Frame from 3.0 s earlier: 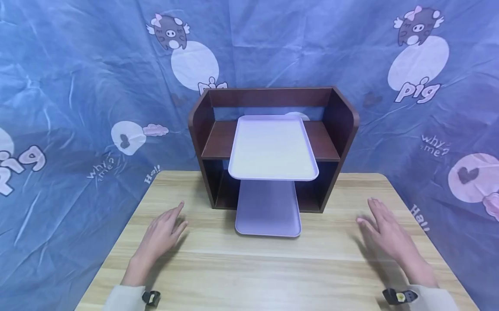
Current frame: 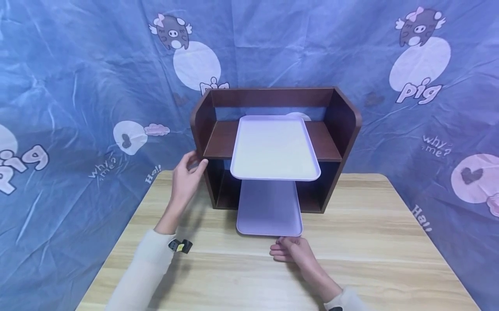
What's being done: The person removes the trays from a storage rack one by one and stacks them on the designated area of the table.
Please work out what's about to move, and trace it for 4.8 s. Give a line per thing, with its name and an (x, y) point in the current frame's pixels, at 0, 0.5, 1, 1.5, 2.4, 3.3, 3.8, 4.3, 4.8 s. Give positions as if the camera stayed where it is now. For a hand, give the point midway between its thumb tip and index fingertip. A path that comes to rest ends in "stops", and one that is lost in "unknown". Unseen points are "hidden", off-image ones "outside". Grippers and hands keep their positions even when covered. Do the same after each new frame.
right hand: (284, 244) (285, 240) (288, 236) (290, 232) (294, 231) (302, 229) (304, 227) (308, 225) (317, 223)

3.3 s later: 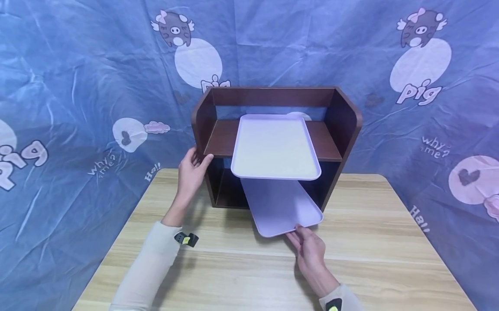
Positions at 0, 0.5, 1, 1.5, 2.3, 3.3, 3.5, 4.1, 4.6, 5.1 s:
lavender plastic tray: (278, 198) (274, 199) (273, 202) (273, 204) (274, 210) (278, 219) (280, 222) (279, 233) (277, 237) (275, 242)
right hand: (302, 228) (304, 227) (308, 225) (317, 222) (327, 219) (335, 216) (338, 218) (337, 224) (334, 229) (330, 233)

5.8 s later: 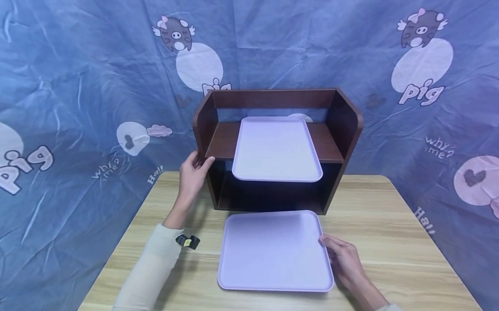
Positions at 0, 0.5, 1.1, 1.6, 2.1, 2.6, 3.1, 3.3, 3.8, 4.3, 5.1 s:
right hand: (327, 240) (325, 243) (325, 248) (326, 250) (328, 248) (324, 236) (321, 221) (318, 212) (311, 195) (303, 183) (296, 173)

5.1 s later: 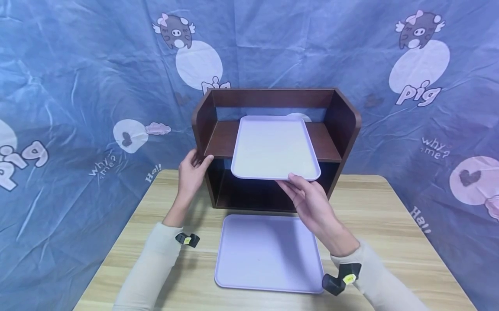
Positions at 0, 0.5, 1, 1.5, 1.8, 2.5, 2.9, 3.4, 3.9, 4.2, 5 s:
lavender tray with whitish surface: (274, 146) (284, 148) (286, 148) (289, 148) (290, 148) (289, 149) (287, 147) (287, 149) (284, 152) (280, 152) (283, 165)
right hand: (295, 171) (305, 170) (310, 171) (316, 169) (318, 170) (323, 171) (331, 166) (338, 162) (346, 161) (348, 160) (358, 163)

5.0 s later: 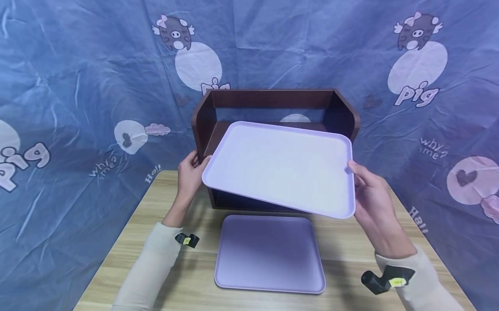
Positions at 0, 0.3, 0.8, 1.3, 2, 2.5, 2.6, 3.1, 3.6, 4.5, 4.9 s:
lavender tray with whitish surface: (282, 166) (286, 173) (284, 184) (283, 198) (280, 215) (277, 222) (276, 223) (273, 229) (273, 235) (271, 240) (270, 243)
right hand: (356, 164) (358, 168) (356, 176) (353, 189) (347, 206) (341, 213) (339, 214) (334, 221) (332, 226) (326, 233) (323, 235)

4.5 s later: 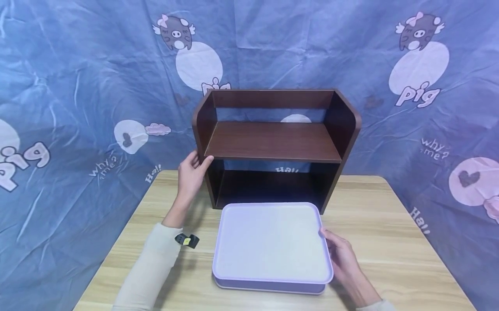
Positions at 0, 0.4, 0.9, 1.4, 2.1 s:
lavender tray with whitish surface: (271, 241) (270, 243) (270, 246) (271, 249) (269, 251)
right hand: (327, 233) (324, 236) (320, 237) (323, 241) (320, 247)

